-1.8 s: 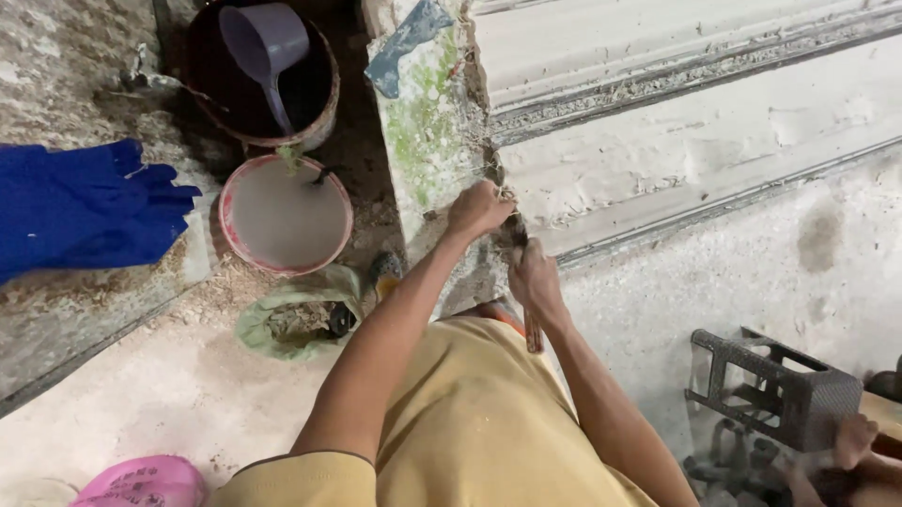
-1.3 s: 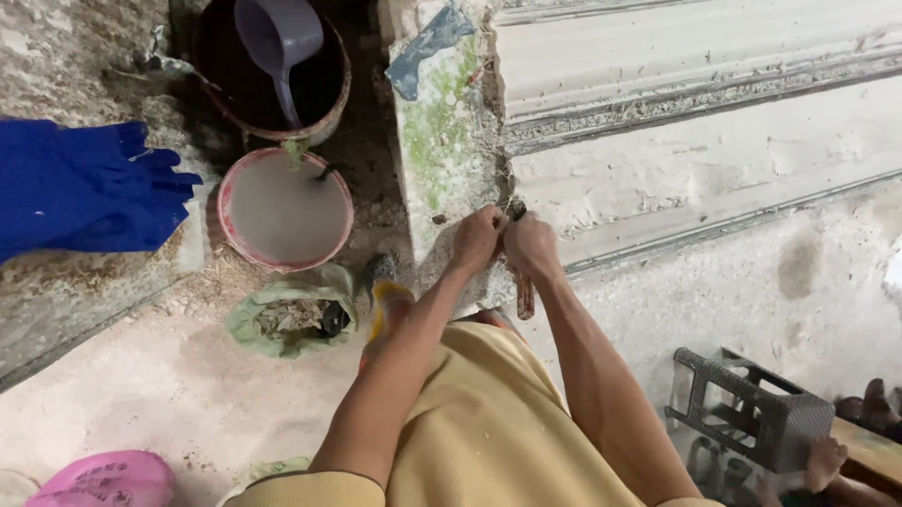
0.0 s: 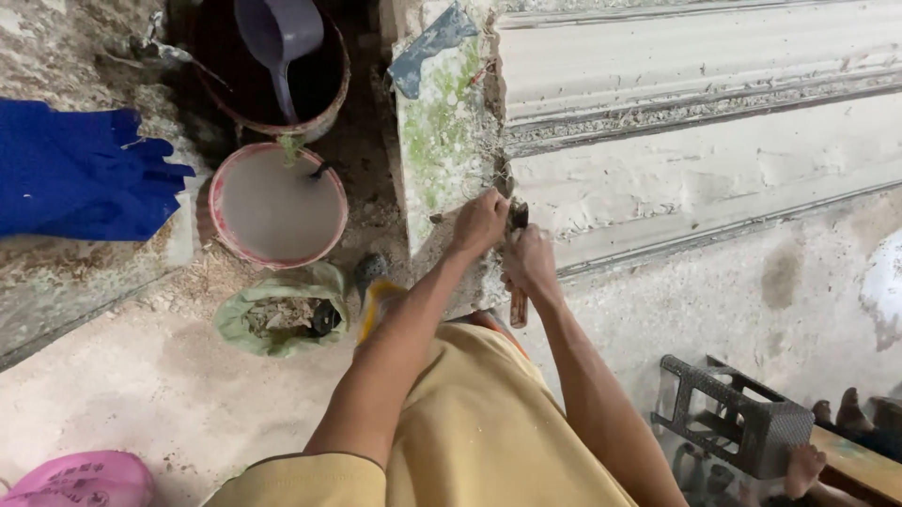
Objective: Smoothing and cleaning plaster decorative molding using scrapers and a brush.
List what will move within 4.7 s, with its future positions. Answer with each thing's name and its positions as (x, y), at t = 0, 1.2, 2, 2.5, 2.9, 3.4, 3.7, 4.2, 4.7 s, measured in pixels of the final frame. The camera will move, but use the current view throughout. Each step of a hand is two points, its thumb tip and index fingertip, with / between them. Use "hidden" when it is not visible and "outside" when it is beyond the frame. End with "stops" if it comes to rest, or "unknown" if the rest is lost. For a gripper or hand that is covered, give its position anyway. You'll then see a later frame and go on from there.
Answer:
wooden-handled metal scraper: (519, 270) (531, 275) (519, 256) (505, 251) (505, 240) (510, 235) (505, 235) (546, 238) (503, 306)
left hand: (506, 198)/(502, 202) (539, 201)/(559, 185) (549, 185)/(547, 199) (515, 158)/(516, 155) (500, 172)/(505, 157) (499, 172)/(499, 169) (497, 172)/(498, 173) (498, 187)/(494, 162) (491, 238)/(492, 182)
right hand: (519, 229)/(519, 242) (515, 237)/(526, 244) (505, 225)/(508, 226) (499, 213)/(501, 219) (501, 200)/(507, 211) (505, 200)/(509, 212) (499, 190)/(504, 206) (547, 195)/(545, 199) (499, 319)/(504, 293)

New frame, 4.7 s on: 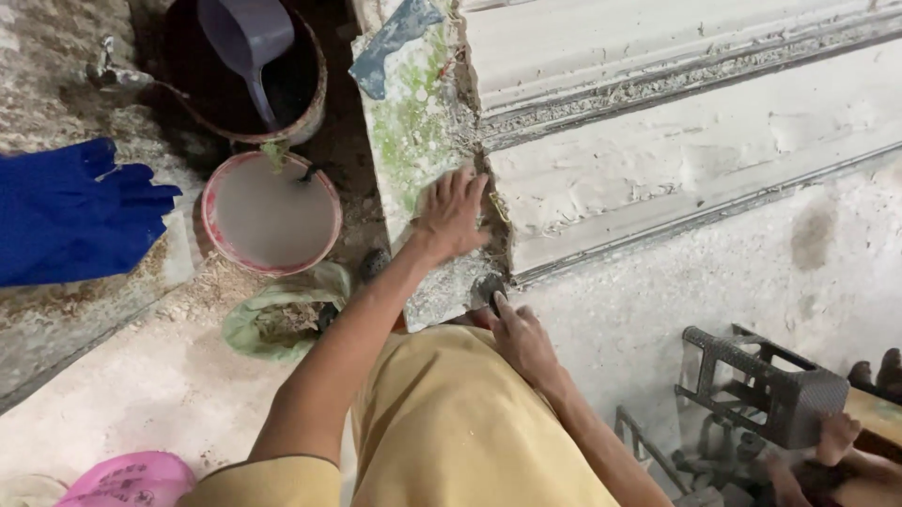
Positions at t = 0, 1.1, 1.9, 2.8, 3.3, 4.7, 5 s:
wooden-handled metal scraper: (499, 307) (486, 287) (474, 190) (483, 233) (494, 293) (491, 308) (479, 282)
left hand: (484, 236)/(481, 177) (472, 185)/(483, 177) (467, 128)/(471, 119) (477, 178)/(477, 145) (477, 187)/(476, 158) (481, 228)/(487, 208) (484, 234)/(491, 217)
right hand: (495, 321)/(500, 293) (481, 285)/(488, 260) (464, 194)/(469, 170) (478, 249)/(490, 223) (488, 311)/(502, 283) (484, 319)/(499, 293) (473, 291)/(482, 267)

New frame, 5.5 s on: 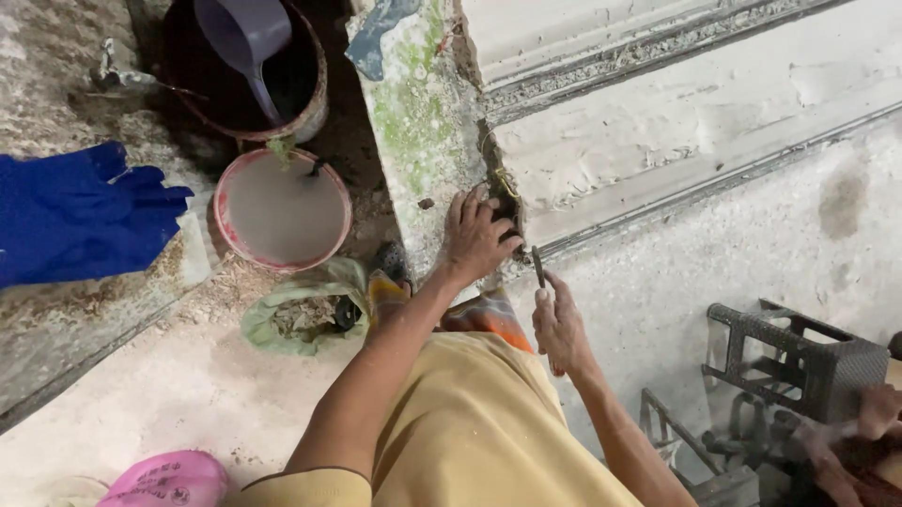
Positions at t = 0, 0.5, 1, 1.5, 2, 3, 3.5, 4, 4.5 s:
wooden-handled metal scraper: (545, 303) (527, 238) (557, 261) (538, 233) (529, 225) (538, 250) (539, 258) (536, 252) (538, 259)
left hand: (520, 241)/(510, 226) (507, 237)/(500, 233) (501, 242)/(497, 236) (502, 242)/(496, 239) (502, 241)/(496, 232) (495, 242)/(493, 234) stops
right hand: (542, 294)/(545, 275) (523, 237)/(530, 221) (541, 246)/(542, 234) (521, 228)/(535, 219) (518, 225)/(538, 217) (522, 236)/(537, 227) (522, 232)/(539, 231) (521, 246)/(540, 231) (520, 249)/(536, 241)

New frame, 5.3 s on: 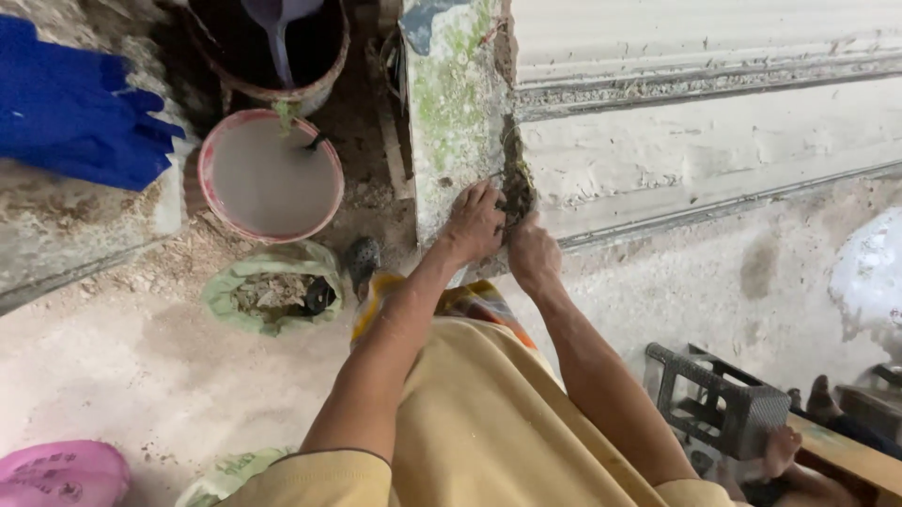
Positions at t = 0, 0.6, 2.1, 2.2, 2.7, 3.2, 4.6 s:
wooden-handled metal scraper: (530, 239) (521, 271) (525, 298) (524, 299) (524, 284) (545, 187) (523, 226)
left hand: (499, 231)/(496, 227) (503, 230)/(509, 187) (506, 246)/(510, 219) (499, 233)/(505, 220) (343, 295)/(339, 282) (507, 140)/(506, 130) (525, 168)/(521, 167)
right hand: (523, 233)/(534, 229) (518, 262)/(526, 255) (524, 307)/(527, 284) (523, 300)/(525, 278) (524, 287)/(524, 265) (545, 156)/(532, 172) (514, 184)/(510, 203)

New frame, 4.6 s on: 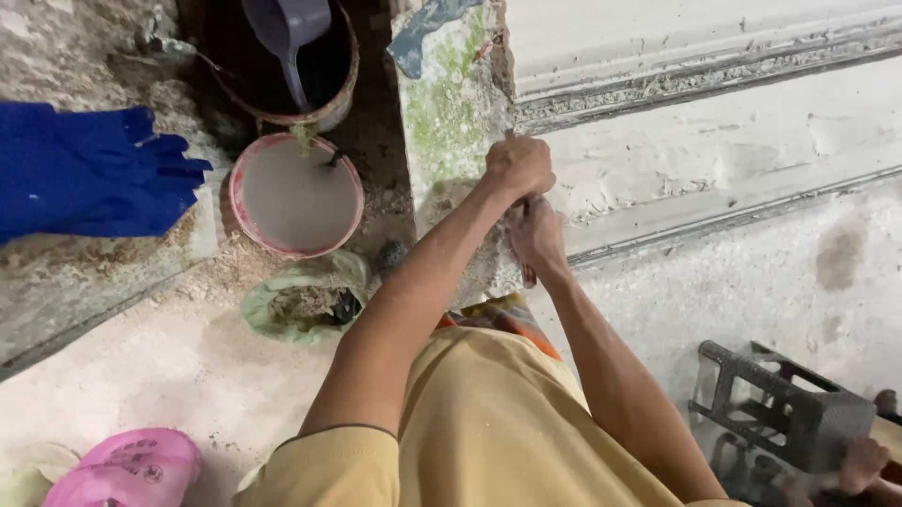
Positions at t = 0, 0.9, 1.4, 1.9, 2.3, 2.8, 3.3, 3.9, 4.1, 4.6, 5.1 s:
wooden-handled metal scraper: (527, 246) (520, 301) (535, 287) (560, 279) (695, 243) (667, 242) (627, 253) (575, 263) (644, 244) (674, 234) (708, 222)
left hand: (533, 181)/(528, 181) (523, 252)/(512, 247) (620, 197)/(636, 156) (620, 203)/(629, 162) (617, 204)/(625, 169) (614, 201)/(625, 167) (666, 205)/(690, 169) (666, 201)/(685, 169) (670, 200)/(689, 167) (670, 199)/(683, 165) (743, 176)/(764, 140)
right hand: (516, 203)/(515, 221) (553, 268)/(550, 260) (571, 259)/(564, 256) (591, 252)/(589, 250) (723, 222)/(701, 221) (706, 223)/(687, 219) (672, 235)/(646, 229) (616, 247)/(607, 240) (672, 233)/(650, 231) (699, 222)/(677, 219) (745, 203)/(734, 201)

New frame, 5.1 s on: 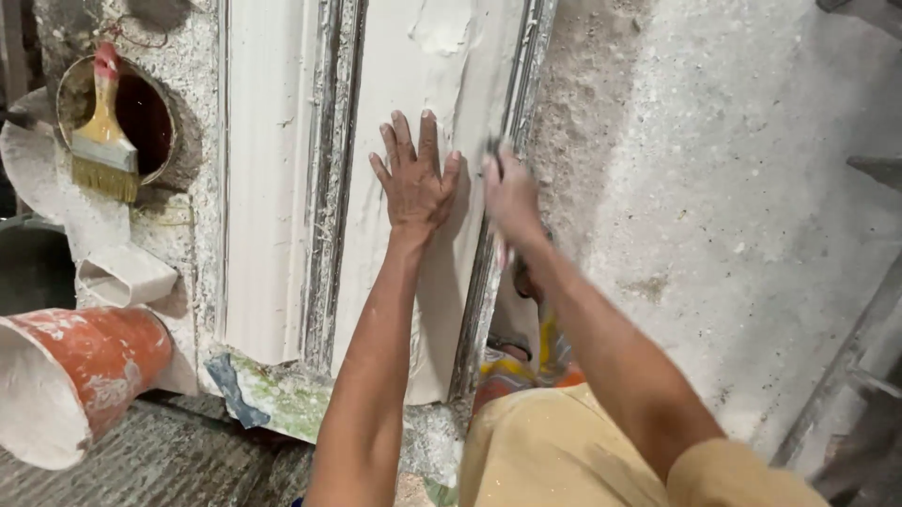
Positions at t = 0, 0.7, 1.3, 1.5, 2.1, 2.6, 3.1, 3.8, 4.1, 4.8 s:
wooden-handled metal scraper: (498, 201) (537, 93) outside (523, 119) (539, 21) outside (552, 18) (558, 362) (514, 314) (543, 378)
left hand: (456, 154)/(424, 113) (457, 161)/(429, 117) (456, 160)/(430, 118) (457, 159)/(430, 118) (457, 163)/(430, 119) (461, 95)/(426, 58) (458, 107)/(426, 74) (482, 290)/(477, 256) (461, 414)/(444, 393) (434, 395)/(394, 363)
right hand: (491, 159)/(496, 144) (520, 48)/(515, 68) outside (519, 60)/(508, 71) outside outside outside (533, 339)/(534, 336) (503, 323)/(507, 304) (524, 350)/(523, 365)

